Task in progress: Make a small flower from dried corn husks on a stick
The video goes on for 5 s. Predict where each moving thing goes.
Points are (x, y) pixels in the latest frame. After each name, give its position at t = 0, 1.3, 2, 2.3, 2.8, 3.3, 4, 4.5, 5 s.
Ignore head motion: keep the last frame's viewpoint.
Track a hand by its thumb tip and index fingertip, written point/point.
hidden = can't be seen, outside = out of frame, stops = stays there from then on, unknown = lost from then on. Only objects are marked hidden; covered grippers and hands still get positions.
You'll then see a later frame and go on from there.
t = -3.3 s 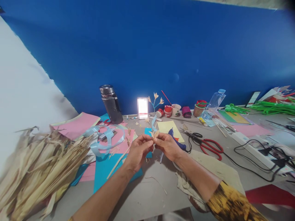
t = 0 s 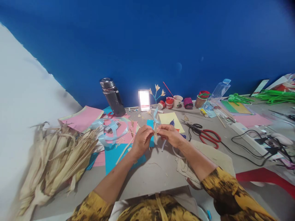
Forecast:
small corn husk flower: (155, 131) (154, 131) (152, 131) (153, 134) (153, 131) (151, 129) (148, 131) (153, 134) (153, 134)
left hand: (153, 133)/(156, 135) (153, 132)/(152, 133) (154, 132)/(153, 135) (155, 135)/(154, 139) (156, 135)/(156, 141) (153, 131)/(152, 135) (152, 133)/(148, 136) (156, 135)/(154, 137) (156, 135)/(155, 138)
right hand: (157, 131)/(158, 133) (153, 133)/(155, 134) (153, 136)/(154, 133) (153, 137)/(156, 134) (154, 133)/(157, 133) (155, 134)/(153, 132) (153, 137)/(152, 138) (154, 137)/(153, 137) (155, 136)/(155, 137)

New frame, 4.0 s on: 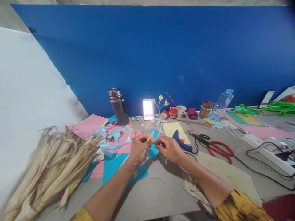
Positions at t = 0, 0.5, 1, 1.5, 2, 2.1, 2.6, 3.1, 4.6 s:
small corn husk flower: (152, 138) (156, 142) (156, 141) (160, 131) (156, 135) (155, 136) (154, 138) (157, 137) (154, 134)
left hand: (156, 140)/(151, 144) (159, 142)/(157, 145) (160, 142)/(158, 146) (155, 139)/(152, 141) (157, 139)/(156, 137) (157, 140)/(157, 138) (157, 140)/(155, 142) (159, 141)/(158, 144) (154, 138)/(153, 141)
right hand: (157, 146)/(155, 147) (157, 145)/(157, 145) (159, 144)/(159, 145) (163, 134)/(163, 137) (160, 138)/(160, 141) (159, 140)/(159, 142) (160, 142)/(160, 144) (161, 143)/(162, 145) (160, 140)/(159, 138)

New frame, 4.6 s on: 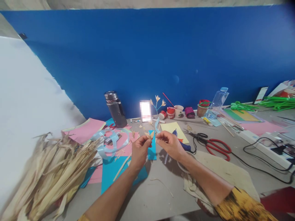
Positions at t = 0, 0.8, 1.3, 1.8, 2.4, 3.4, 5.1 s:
small corn husk flower: (152, 135) (156, 137) (157, 137) (152, 135) (156, 136) (160, 142) (160, 144)
blue hot glue gun: (181, 142) (181, 142) (181, 142) (181, 142) (179, 139) (179, 134) (178, 134)
left hand: (152, 139)/(151, 143) (156, 142)/(154, 146) (157, 142)/(155, 146) (154, 140)/(152, 143) (157, 141)/(155, 145) (157, 145)/(158, 148) (161, 148)/(159, 150)
right hand: (158, 141)/(157, 140) (161, 136)/(159, 135) (159, 138)/(158, 138) (183, 122)/(181, 122) (190, 146)/(190, 143) (186, 141)/(178, 141) (183, 141)/(182, 142)

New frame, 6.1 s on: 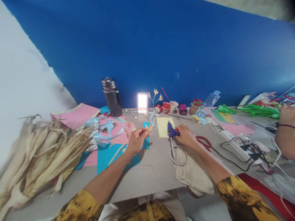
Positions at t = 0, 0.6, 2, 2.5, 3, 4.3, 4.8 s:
small corn husk flower: (150, 129) (150, 129) (149, 129) (144, 128) (142, 127) (151, 134) (151, 135)
blue hot glue gun: (172, 131) (174, 137) stops
left hand: (148, 131)/(149, 135) (149, 132)/(149, 135) (146, 131)/(145, 131) (145, 130)/(144, 130) (146, 129)/(143, 132) (154, 136)/(151, 137) (155, 139)/(153, 138)
right hand: (176, 136)/(176, 131) (152, 132)/(151, 133) (153, 136)/(151, 135) (155, 136)/(152, 137) (156, 135)/(154, 136) (152, 136)/(152, 136) (156, 135)/(154, 138)

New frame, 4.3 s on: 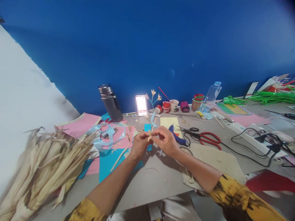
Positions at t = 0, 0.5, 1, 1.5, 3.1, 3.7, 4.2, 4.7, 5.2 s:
small corn husk flower: (150, 134) (151, 136) (152, 136) (154, 132) (124, 121) (126, 122) (134, 122) (143, 127) (143, 128)
small blue paper strip: (148, 135) (148, 135) (148, 135) (148, 135) (148, 135) (150, 127) (149, 129) stops
left hand: (154, 137)/(151, 138) (155, 139)/(153, 138) (156, 139)/(154, 140) (156, 139)/(154, 139) (127, 122)/(126, 124) (129, 124)/(128, 125) (136, 126)/(136, 128) (143, 131)/(142, 132) (143, 132)/(142, 131)
right hand: (152, 137)/(152, 137) (155, 135)/(153, 138) (155, 136)/(156, 141) (156, 132)/(156, 137) (148, 139)/(154, 140) (145, 138)/(146, 137) (147, 123)/(147, 126) (148, 125)/(148, 127) (148, 125)/(148, 128)

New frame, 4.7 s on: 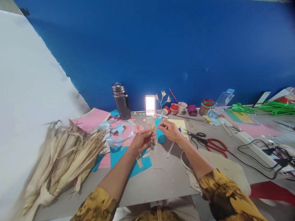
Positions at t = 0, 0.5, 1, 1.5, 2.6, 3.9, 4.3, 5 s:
left hand: (153, 132)/(152, 132) (153, 133)/(152, 132) (154, 132)/(152, 132) (155, 135)/(152, 133) (151, 129)/(147, 129) (157, 134)/(153, 133) (155, 133)/(152, 133) (148, 129)/(147, 129)
right hand: (159, 126)/(158, 129) (159, 127)/(158, 129) (158, 127)/(158, 130) (158, 127)/(157, 130) (156, 132)/(154, 133) (157, 132)/(156, 135) (156, 133)/(156, 135) (156, 131)/(155, 132)

